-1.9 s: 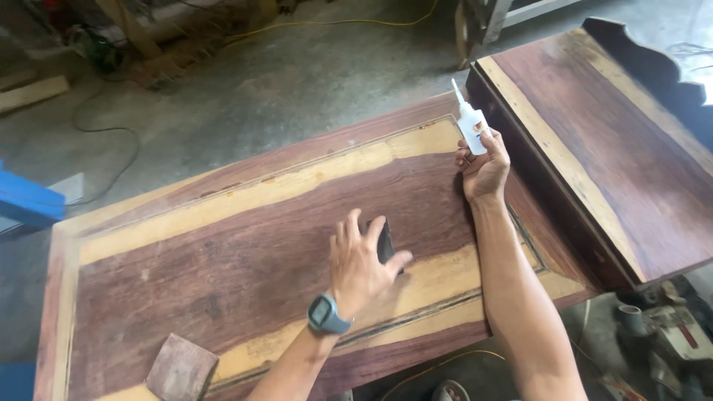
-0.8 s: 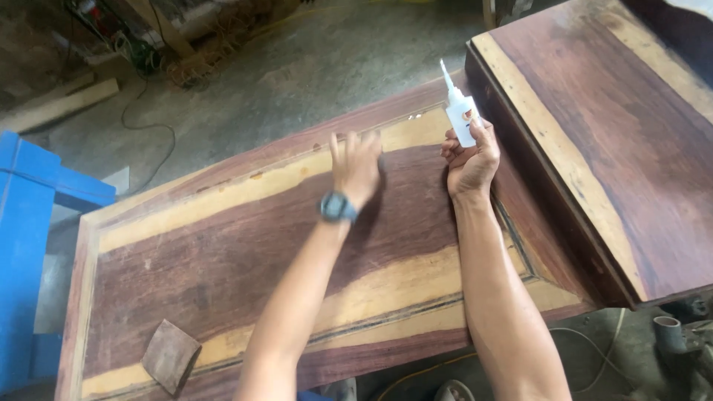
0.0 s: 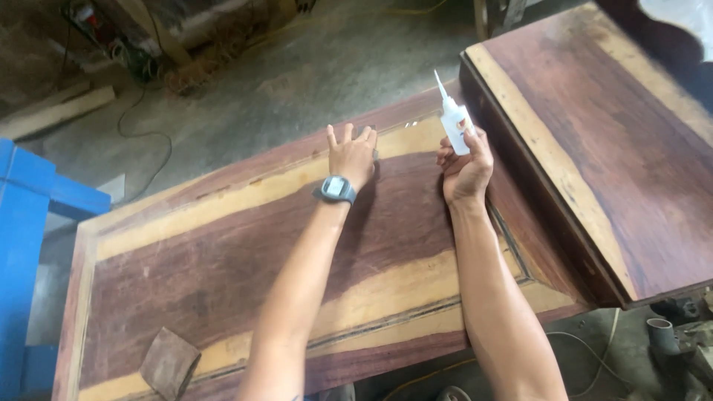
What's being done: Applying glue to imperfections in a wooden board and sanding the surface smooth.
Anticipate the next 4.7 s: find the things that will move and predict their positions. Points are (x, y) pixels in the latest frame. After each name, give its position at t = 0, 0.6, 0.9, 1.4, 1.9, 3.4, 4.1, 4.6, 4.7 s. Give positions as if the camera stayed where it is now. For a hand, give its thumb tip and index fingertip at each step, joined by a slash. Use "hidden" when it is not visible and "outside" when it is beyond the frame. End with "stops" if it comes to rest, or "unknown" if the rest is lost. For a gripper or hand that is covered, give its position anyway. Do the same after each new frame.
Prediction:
left hand: (364, 154)/(374, 133) (365, 175)/(373, 155) (370, 147)/(376, 129) (364, 148)/(371, 134) (369, 158)/(377, 142) (370, 156)/(379, 142) (372, 175)/(378, 156) (364, 170)/(372, 154) (372, 151)/(371, 135)

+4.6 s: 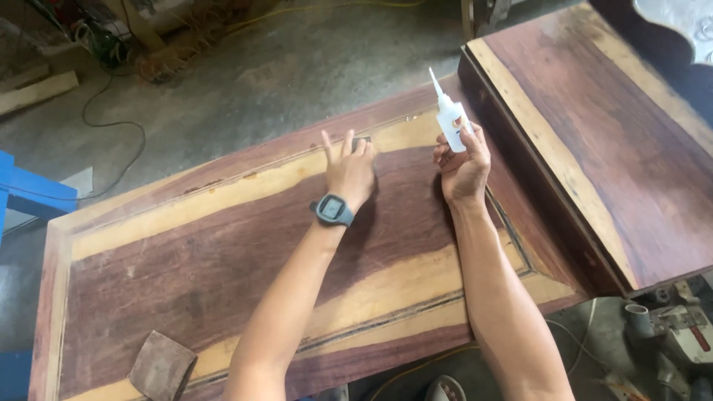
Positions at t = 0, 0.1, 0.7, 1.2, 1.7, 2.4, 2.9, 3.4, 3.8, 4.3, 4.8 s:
white glue bottle: (452, 123) (451, 123) (425, 133) (412, 142) stops
dark folded sandpaper strip: (363, 150) (366, 139) (306, 189) (289, 182) stops
left hand: (364, 162)/(371, 146) (372, 143)/(370, 127) (310, 209)/(301, 170) (298, 191)/(289, 165) stops
right hand: (465, 129)/(460, 124) (463, 129)/(459, 125) (424, 130)/(432, 131) (406, 138)/(418, 140) (404, 139)/(415, 142) stops

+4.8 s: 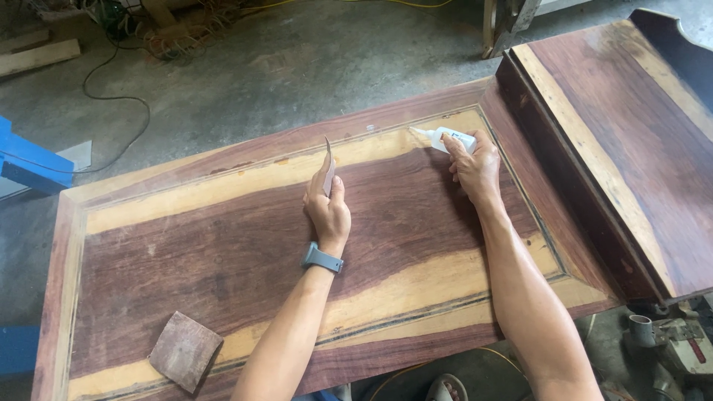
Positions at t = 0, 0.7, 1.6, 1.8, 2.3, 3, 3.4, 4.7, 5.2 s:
white glue bottle: (451, 140) (449, 138) (448, 140) (448, 140) (450, 136) (551, 238) (612, 253) (683, 269) (686, 270)
dark folded sandpaper strip: (329, 169) (327, 169) (328, 169) (327, 169) (327, 169) (415, 200) (423, 188) (406, 146) (406, 117)
left hand: (337, 178)/(330, 155) (337, 178)/(331, 156) (337, 179)/(329, 156) (336, 179)/(330, 156) (336, 178)/(330, 156) (403, 207)/(419, 176) (424, 191)/(420, 160) (402, 168)/(417, 120) (399, 135)/(411, 110)
right hand: (445, 135)/(454, 141) (444, 134)/(452, 137) (441, 135)/(450, 139) (440, 134)/(450, 139) (446, 133)/(454, 136) (554, 249)/(559, 232) (619, 272)/(615, 248) (694, 292)/(678, 264) (695, 292)/(682, 267)

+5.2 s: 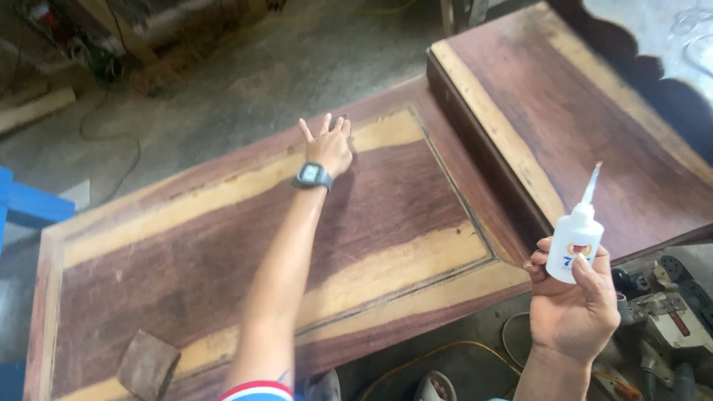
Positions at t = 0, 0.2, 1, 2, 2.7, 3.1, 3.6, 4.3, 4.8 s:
white glue bottle: (574, 244) (575, 244) (575, 245) (565, 248) (557, 247) (536, 249) (526, 246) (437, 251) (371, 257)
dark folded sandpaper strip: (342, 129) (341, 153) (340, 148) (342, 160) (344, 139) (345, 141) (345, 147) (339, 194) (312, 244)
left hand: (337, 146)/(347, 122) (342, 175)/(349, 145) (336, 159)/(349, 131) (341, 180)/(347, 154) (350, 143)/(349, 127) (350, 150)/(347, 129) (343, 161)/(353, 135) (344, 215)/(348, 188) (300, 252)/(295, 241)
right hand: (577, 265)/(575, 241) (576, 267)/(576, 235) (576, 271)/(578, 236) (569, 272)/(567, 240) (558, 270)/(561, 238) (521, 265)/(543, 230) (513, 262)/(530, 228) (412, 264)/(442, 237) (359, 273)/(380, 248)

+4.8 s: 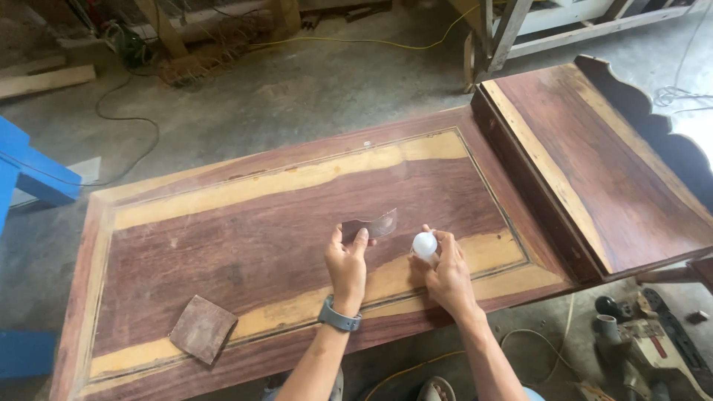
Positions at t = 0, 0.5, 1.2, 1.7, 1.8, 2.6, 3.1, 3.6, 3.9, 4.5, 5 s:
white glue bottle: (424, 245) (416, 242) (416, 242) (416, 242) (416, 242) (416, 242) (416, 242) (416, 242) (416, 242) (416, 242) (537, 250)
dark folded sandpaper strip: (375, 226) (377, 232) (503, 168) (426, 181) (428, 171) (409, 154) (411, 155) (426, 172) (398, 204) (404, 205) (415, 196)
left hand: (365, 232)/(359, 221) (369, 245)/(363, 243) (381, 256)/(378, 254) (381, 253)/(380, 250) (374, 235)/(376, 240) (376, 228)/(377, 232) (380, 228)/(382, 232) (374, 224)/(377, 229) (384, 235)/(386, 219) (382, 237)/(389, 206) (400, 202)/(419, 195)
right hand: (410, 259)/(430, 239) (370, 268)/(385, 233) (507, 200)/(520, 211) (429, 188)/(422, 176) (417, 184)/(418, 168) (402, 169)/(398, 153) (406, 170)/(398, 159) (427, 187)/(425, 166) (403, 218)/(402, 202) (390, 274)/(419, 225) (504, 250)/(520, 243)

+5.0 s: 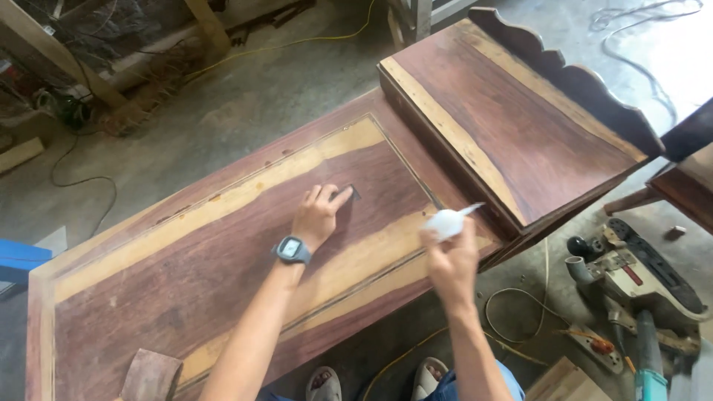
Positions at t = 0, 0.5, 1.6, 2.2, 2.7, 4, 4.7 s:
white glue bottle: (444, 225) (488, 220) (457, 214) (463, 215) (465, 218) (458, 223) (402, 132)
dark folded sandpaper strip: (346, 194) (348, 193) (374, 148) (363, 123) (361, 125) (357, 135) (321, 152)
left hand: (334, 204)/(350, 192) (345, 210)/(346, 195) (353, 163)/(383, 150) (365, 128)/(368, 120) (358, 135)/(371, 127) (347, 164)/(366, 134) (325, 165)/(317, 145)
right hand: (426, 230)/(440, 218) (458, 226)/(477, 217) (435, 224)/(450, 217) (441, 229)/(455, 220) (442, 232)/(454, 220) (441, 240)/(468, 223) (398, 133)/(411, 126)

